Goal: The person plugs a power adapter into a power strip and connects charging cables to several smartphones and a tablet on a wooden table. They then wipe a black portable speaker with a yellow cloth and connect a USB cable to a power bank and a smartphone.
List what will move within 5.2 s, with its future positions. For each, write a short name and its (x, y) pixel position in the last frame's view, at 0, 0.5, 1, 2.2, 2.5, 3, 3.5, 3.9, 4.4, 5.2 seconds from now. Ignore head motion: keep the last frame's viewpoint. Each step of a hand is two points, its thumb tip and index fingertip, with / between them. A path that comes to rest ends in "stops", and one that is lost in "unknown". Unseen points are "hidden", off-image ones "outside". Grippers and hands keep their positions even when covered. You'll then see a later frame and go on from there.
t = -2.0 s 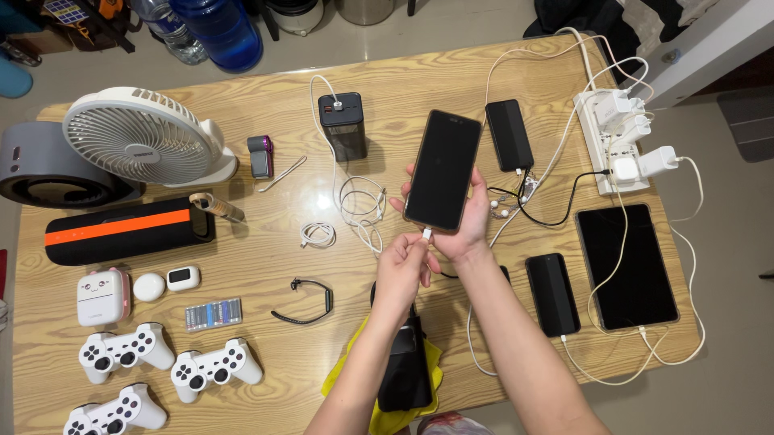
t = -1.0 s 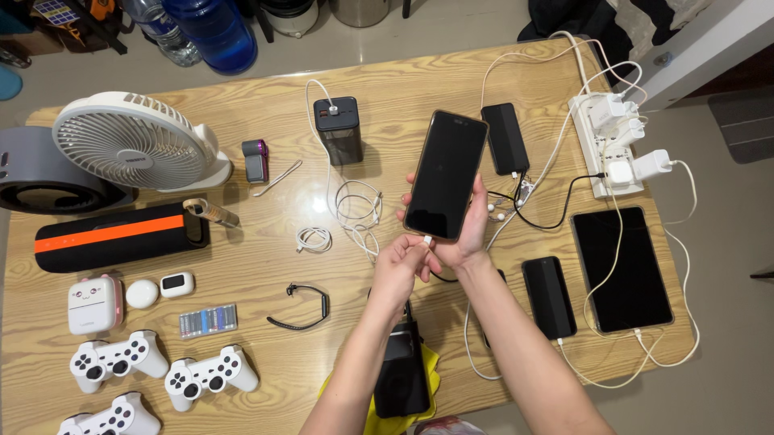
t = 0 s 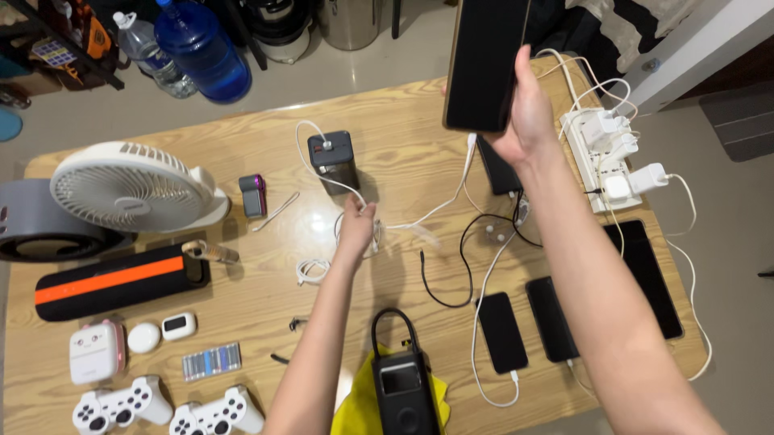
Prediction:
black smartphone in a clear case: (486, 58) (447, 136) (447, 160) (442, 158) (443, 171) stops
black USB cable: (481, 219) (481, 219) (481, 219) (481, 219) (481, 219) (483, 233) (514, 309) (532, 374) (504, 348) (460, 313)
black portable air pump with hose loop: (405, 396) (405, 396) (405, 396) (405, 396) (405, 396) (405, 396) (418, 407) outside stops
left hand: (372, 203)/(359, 192) (391, 200)/(376, 188) (411, 225)/(388, 218) (396, 263)/(390, 257) (358, 305)/(354, 299) (356, 339)/(355, 331) (439, 385)/(377, 358) (467, 387)/(472, 353) (411, 358)/(418, 347) (309, 313)/(315, 299)
right hand: (525, 45)/(469, 45) (468, 122)/(464, 120) (429, 168)/(462, 152) (425, 180)/(465, 150) (436, 233)/(453, 224) (432, 294)/(432, 278) (452, 338)/(442, 327) (431, 402)/(420, 394) (534, 274)/(525, 274) (544, 246)/(539, 237)

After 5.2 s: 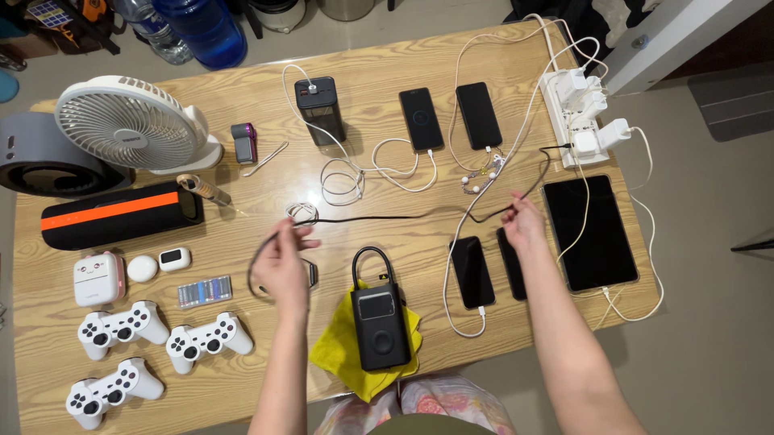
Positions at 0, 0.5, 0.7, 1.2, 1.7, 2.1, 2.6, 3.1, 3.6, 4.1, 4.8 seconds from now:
black USB cable: (417, 216) (423, 225) (416, 253) (467, 261) (371, 328) (463, 354) (471, 279) (447, 378) outside outside hidden
black portable air pump with hose loop: (380, 326) (380, 326) (380, 326) (380, 326) (381, 329) (379, 328) (358, 297) (347, 301) (356, 296) (350, 296) (343, 292)
left hand: (286, 228)/(293, 219) (293, 228)/(306, 252) (346, 233)/(341, 237) (405, 259)/(399, 238) (406, 310)/(349, 282) (408, 322)/(350, 288) (331, 277)/(360, 270) (316, 266)/(358, 253) (323, 267)/(364, 260) (325, 263)/(363, 255) (326, 255)/(360, 244)
right hand: (515, 197)/(511, 190) (521, 198)/(526, 199) (479, 197)/(516, 175) (336, 294)/(333, 287) (393, 220)/(374, 207) (464, 212)/(439, 191) (451, 268)/(442, 253) (412, 316)/(406, 304) (385, 328)/(384, 316) (396, 318)/(399, 309) (400, 323)/(401, 309)

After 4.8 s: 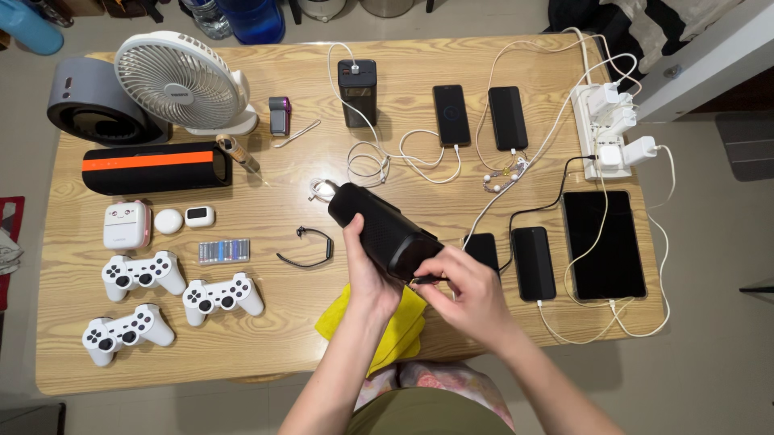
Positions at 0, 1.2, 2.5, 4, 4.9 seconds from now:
black portable air pump with hose loop: (382, 232) (393, 240) (395, 246) (391, 251) (382, 250)
left hand: (355, 217)/(386, 213) (361, 213)/(394, 215) (360, 220)/(398, 221) stops
right hand: (419, 286)/(423, 272) (426, 276)/(438, 271) (437, 285)/(427, 268) (438, 276)/(438, 264) (435, 275)/(439, 268)

